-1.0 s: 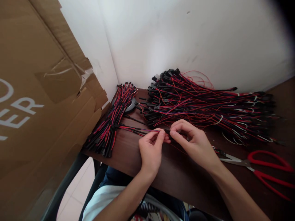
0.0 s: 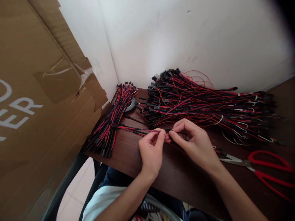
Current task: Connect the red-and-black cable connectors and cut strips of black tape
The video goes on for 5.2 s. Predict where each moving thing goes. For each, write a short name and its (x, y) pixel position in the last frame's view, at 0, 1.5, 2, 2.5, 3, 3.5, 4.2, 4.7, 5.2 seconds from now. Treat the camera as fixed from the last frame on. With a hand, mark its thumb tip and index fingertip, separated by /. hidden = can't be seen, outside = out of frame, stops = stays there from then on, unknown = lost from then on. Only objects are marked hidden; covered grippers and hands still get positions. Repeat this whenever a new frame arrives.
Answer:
right hand: (170, 131)/(173, 135) (172, 133)/(171, 135) (170, 131)/(168, 133) (169, 134)/(168, 132) (171, 132)/(169, 132) (171, 133)/(169, 130) (171, 132)/(168, 132) stops

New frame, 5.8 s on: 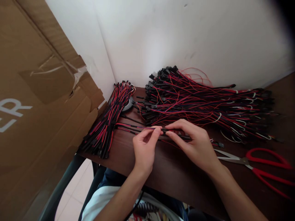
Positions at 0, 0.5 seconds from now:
left hand: (159, 128)/(162, 128) (166, 132)/(167, 132)
right hand: (168, 132)/(165, 130) (169, 133)/(169, 136)

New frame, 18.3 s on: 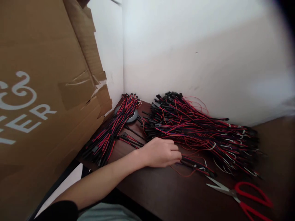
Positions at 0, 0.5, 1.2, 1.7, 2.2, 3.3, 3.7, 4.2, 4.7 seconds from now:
red-and-black cable with connectors: (171, 156) (165, 153) (172, 157) (173, 150) (176, 152) (180, 149) (181, 148) (185, 148) (182, 150)
left hand: (180, 160)/(174, 158) (169, 161)/(170, 157) (174, 162)/(177, 155) (168, 138)/(172, 137) (170, 147)/(169, 148) (178, 150)/(178, 150) (180, 149)/(179, 151) (181, 149)/(185, 145) (182, 150)/(180, 149)

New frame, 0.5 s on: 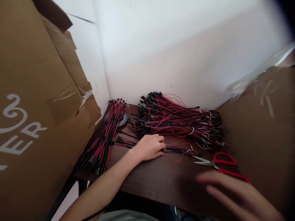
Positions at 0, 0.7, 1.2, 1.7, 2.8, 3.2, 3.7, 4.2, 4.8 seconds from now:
red-and-black cable with connectors: (159, 148) (165, 150) (164, 143) (167, 145) (170, 141) (170, 139) (173, 138) (171, 140) (170, 140)
left hand: (164, 154)/(164, 150) (167, 153)/(169, 147) (158, 133)/(161, 132) (161, 142)/(161, 143) (168, 142)/(168, 142) (169, 141)/(169, 142) (170, 140)/(172, 136) (171, 141)/(170, 141) (170, 141)/(167, 142)

